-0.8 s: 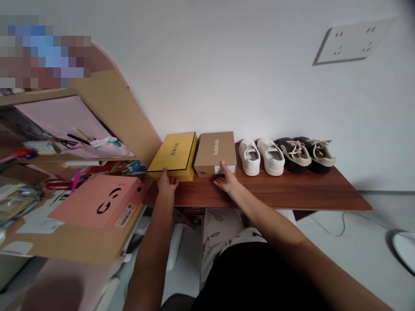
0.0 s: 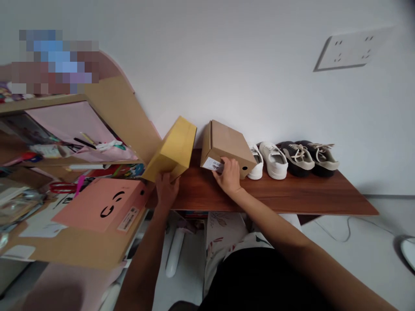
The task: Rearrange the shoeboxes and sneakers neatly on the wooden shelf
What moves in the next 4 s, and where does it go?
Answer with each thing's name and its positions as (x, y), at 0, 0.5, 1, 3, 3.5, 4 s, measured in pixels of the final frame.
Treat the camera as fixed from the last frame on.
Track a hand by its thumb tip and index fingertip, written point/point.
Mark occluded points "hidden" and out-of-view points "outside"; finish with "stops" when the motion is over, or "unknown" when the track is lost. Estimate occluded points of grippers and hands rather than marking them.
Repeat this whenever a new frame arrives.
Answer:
yellow shoebox: (171, 152) (180, 158) (181, 158) (184, 159) stops
brown cardboard shoebox: (226, 149) (225, 157) stops
black sneaker with beige laces: (296, 158) (296, 158) (296, 158) (294, 152) (304, 156) (312, 158)
black sneaker with beige laces: (320, 158) (320, 158) (320, 158) (325, 149) (330, 152) (328, 153)
left hand: (178, 178)/(172, 177) (183, 186)/(184, 185) (185, 184)/(181, 183) (313, 165)/(308, 161) (300, 163)/(301, 164) (298, 170)/(289, 157)
right hand: (215, 171)/(220, 158) (218, 177)/(214, 171) (218, 185)/(216, 176) (323, 162)/(328, 163) (340, 160)/(338, 161) (338, 165)/(344, 164)

